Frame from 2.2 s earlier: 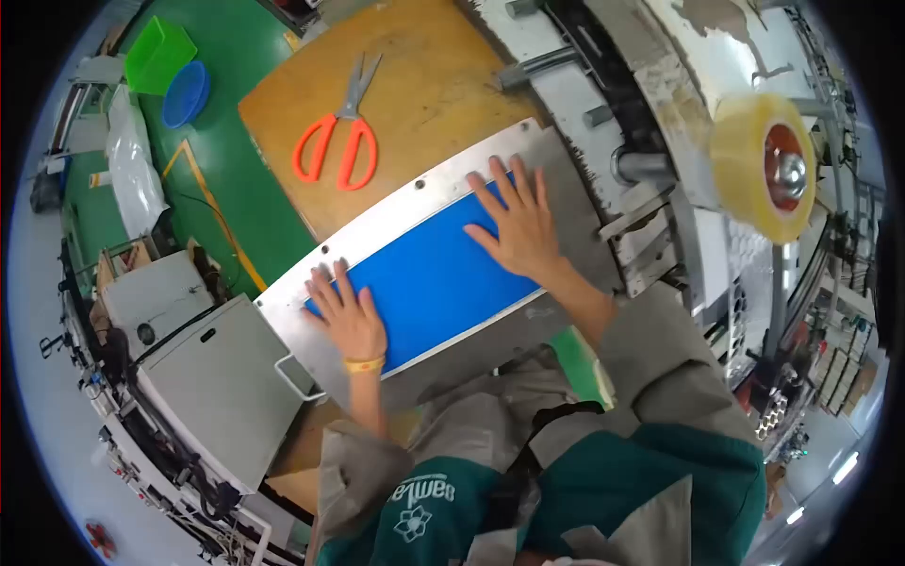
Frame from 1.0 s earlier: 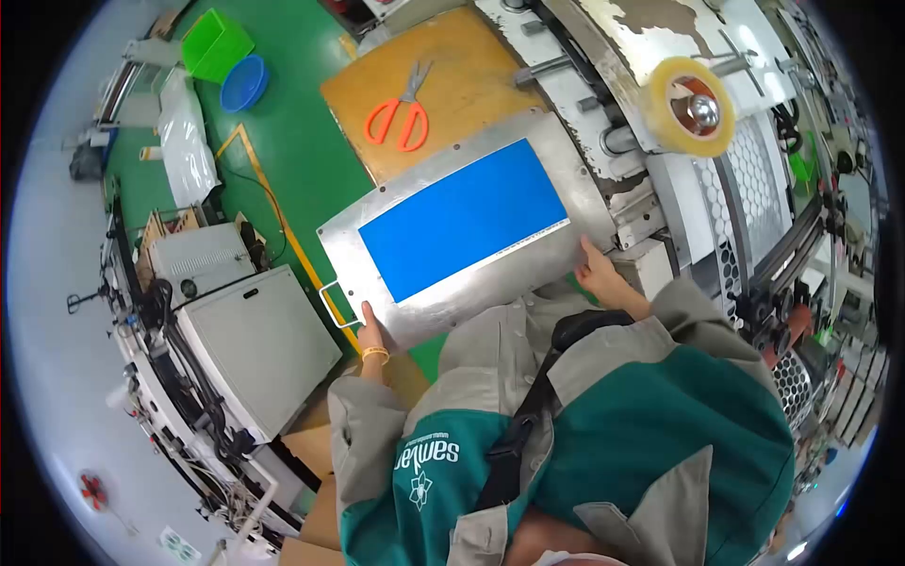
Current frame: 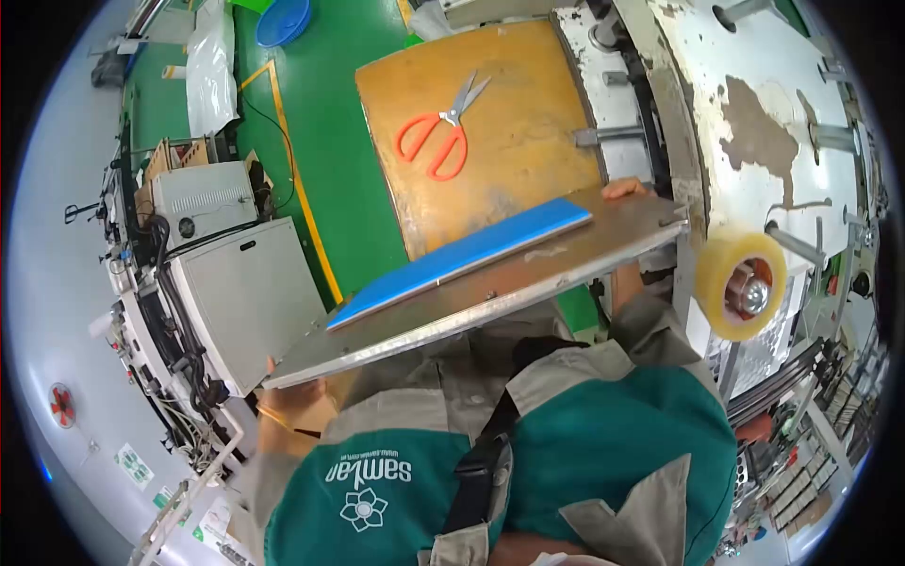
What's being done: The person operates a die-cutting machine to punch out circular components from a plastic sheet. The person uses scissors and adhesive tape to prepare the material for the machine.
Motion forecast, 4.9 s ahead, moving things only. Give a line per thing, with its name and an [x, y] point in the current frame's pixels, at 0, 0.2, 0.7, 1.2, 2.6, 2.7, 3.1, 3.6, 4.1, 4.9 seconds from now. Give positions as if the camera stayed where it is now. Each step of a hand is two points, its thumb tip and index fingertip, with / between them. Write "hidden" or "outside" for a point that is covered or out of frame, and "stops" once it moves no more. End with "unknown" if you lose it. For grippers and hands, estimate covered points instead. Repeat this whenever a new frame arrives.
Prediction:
metal die plate with blue pad and handle: [478, 280] [470, 276] [441, 253] [449, 257] [467, 243] [464, 232] [478, 173] [497, 140] [508, 136] [527, 135]
left hand: [276, 352]/[304, 352] [284, 347]/[288, 328] [296, 334]/[303, 341] [323, 332]/[336, 331] [333, 224]/[327, 239] [319, 213]/[315, 226] [327, 121]/[313, 140] [358, 74]/[340, 94] [373, 53]/[345, 82] [432, 49]/[409, 70]
right hand: [651, 190]/[613, 196] [638, 191]/[614, 188] [611, 168]/[600, 184] [567, 169]/[578, 194] [582, 281]/[571, 273] [589, 270]/[574, 263] [615, 223]/[594, 217] [631, 213]/[613, 203] [622, 219]/[618, 204] [599, 231]/[607, 216]

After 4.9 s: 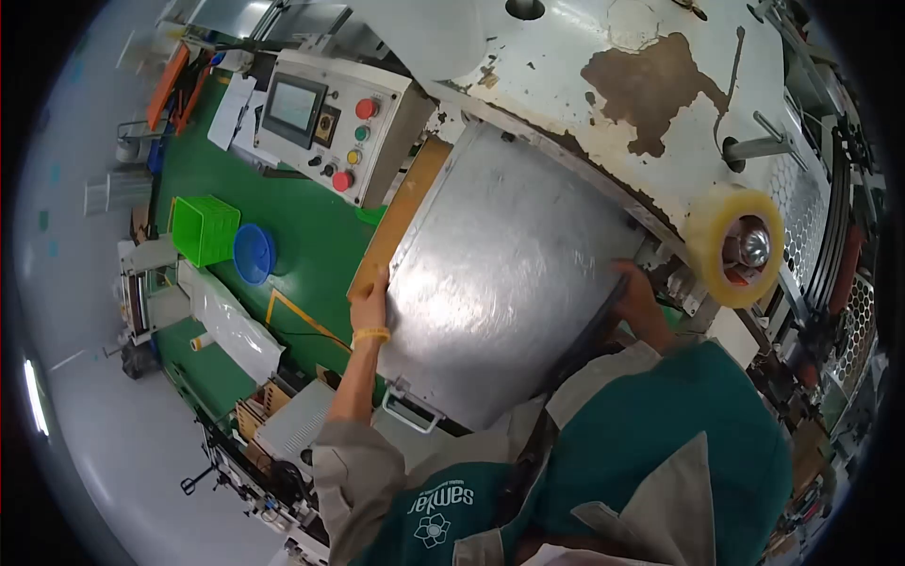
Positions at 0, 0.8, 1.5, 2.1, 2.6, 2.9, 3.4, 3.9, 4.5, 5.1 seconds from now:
metal die plate with blue pad and handle: [498, 269] [500, 291] [506, 264] [571, 248] [587, 266] [569, 293] [554, 296] [553, 306] [580, 269] [602, 250]
left hand: [381, 267]/[381, 285] [399, 385]/[370, 354] [464, 413]/[457, 403] [529, 334]/[537, 318] [515, 312]/[494, 313] [488, 337]/[470, 349] [458, 367]/[449, 372] [465, 362]/[458, 370] [498, 322]/[484, 327] [540, 300]/[542, 287]
right hand: [605, 286]/[603, 266] [618, 252]/[613, 241] [641, 297]/[620, 254] [650, 274]/[624, 243] [642, 266]/[623, 221] [621, 291]/[596, 274] [593, 312]/[570, 298] [598, 308]/[575, 301] [636, 267]/[611, 239] [648, 245]/[619, 216]

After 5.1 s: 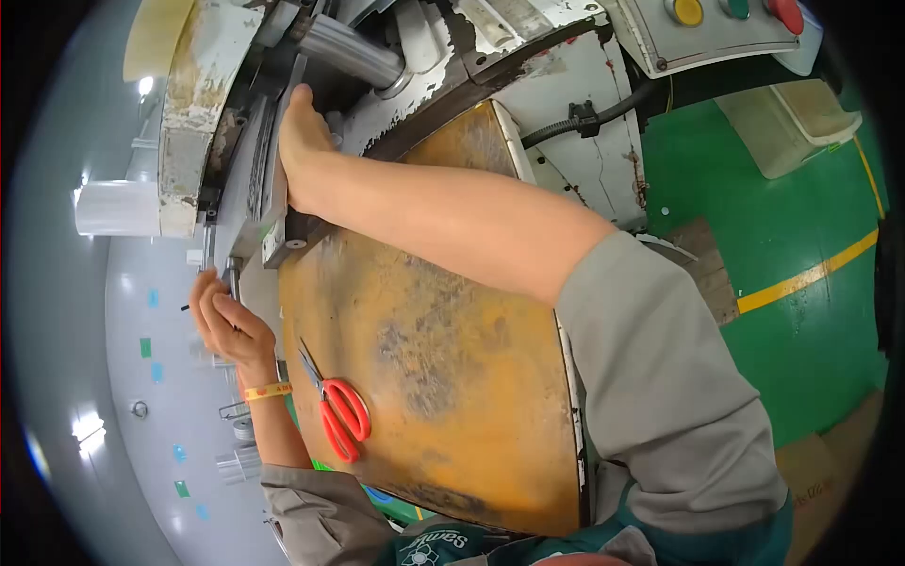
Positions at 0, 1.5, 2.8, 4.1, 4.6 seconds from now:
metal die plate with blue pad and handle: [254, 170] [252, 145] stops
left hand: [216, 293]/[220, 278] [234, 195]/[225, 158] [264, 367]/[225, 344] unknown
right hand: [312, 88]/[278, 127] [470, 442]/[502, 417] [696, 27]/outside [700, 31]/outside outside

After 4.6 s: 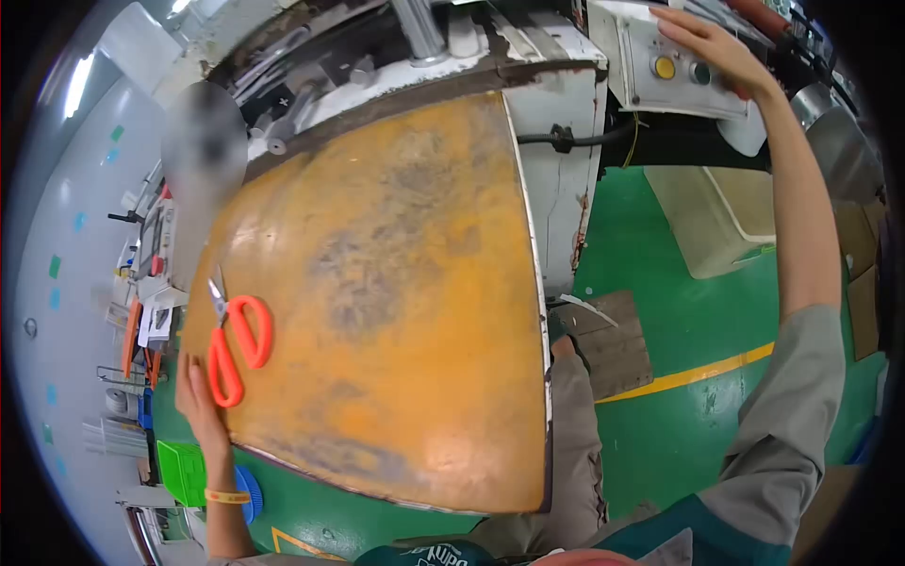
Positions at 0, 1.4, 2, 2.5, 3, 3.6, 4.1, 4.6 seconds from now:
left hand: [192, 370]/[188, 355] [143, 273]/[149, 272] [136, 276]/[144, 278] [169, 117]/[174, 118] [230, 103]/[236, 106] [243, 95]/[247, 93] [248, 92]/[251, 88] [197, 108]/[199, 104]
right hand: [667, 34]/[657, 15] [667, 24]/[656, 16] [664, 31]/[656, 22] [456, 289]/[548, 243] [482, 295]/[547, 311] [480, 303]/[554, 316] [485, 306]/[557, 324] [462, 318]/[553, 326]

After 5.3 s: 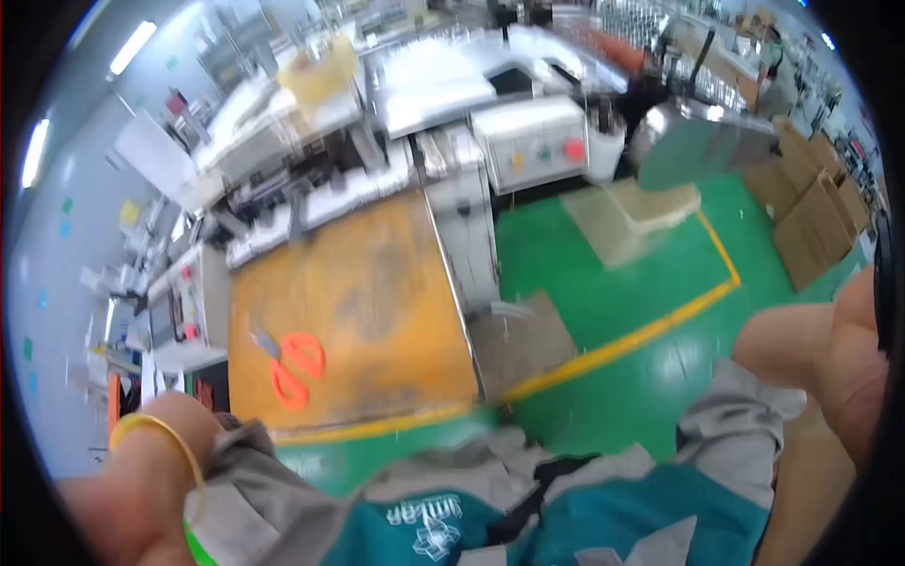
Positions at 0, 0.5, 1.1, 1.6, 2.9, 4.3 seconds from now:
left hand: [239, 564]/[173, 515] [409, 137]/[399, 107] [406, 102]/[378, 103] [408, 101]/[382, 99] [447, 310]/[421, 287] [447, 310]/[416, 288]
right hand: [751, 317]/[850, 240] [494, 108]/[472, 86] [478, 48]/[466, 49] [467, 66]/[449, 54] [517, 156]/[484, 124] [361, 125]/[362, 114]

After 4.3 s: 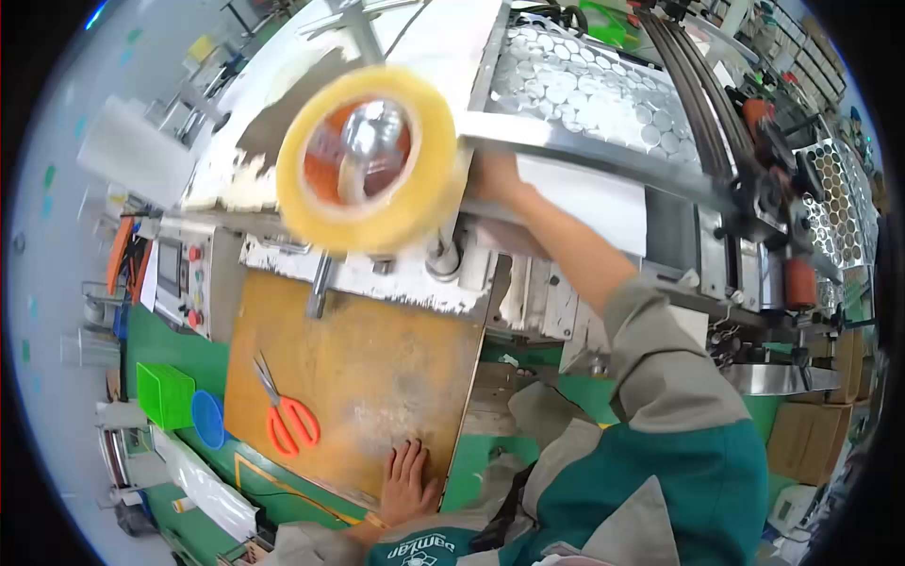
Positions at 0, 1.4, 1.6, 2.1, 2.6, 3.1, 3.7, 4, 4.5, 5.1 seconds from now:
perforated silver scrap sheet: [587, 88] [635, 50] [740, 98] [746, 91] stops
left hand: [438, 483]/[421, 453] [535, 244]/[524, 222] [515, 178]/[502, 177] [476, 150]/[475, 154] [537, 162]/[535, 172] [527, 153]/[535, 149] [539, 155]/[534, 150] stops
right hand: [451, 175]/[462, 150] [631, 136]/[636, 130] [708, 139]/[712, 141] [719, 198]/[714, 205] [609, 107]/[606, 111] [608, 121]/[604, 123] [591, 137]/[590, 122] [572, 153]/[564, 132] [570, 153]/[562, 135] [586, 81]/[583, 73]

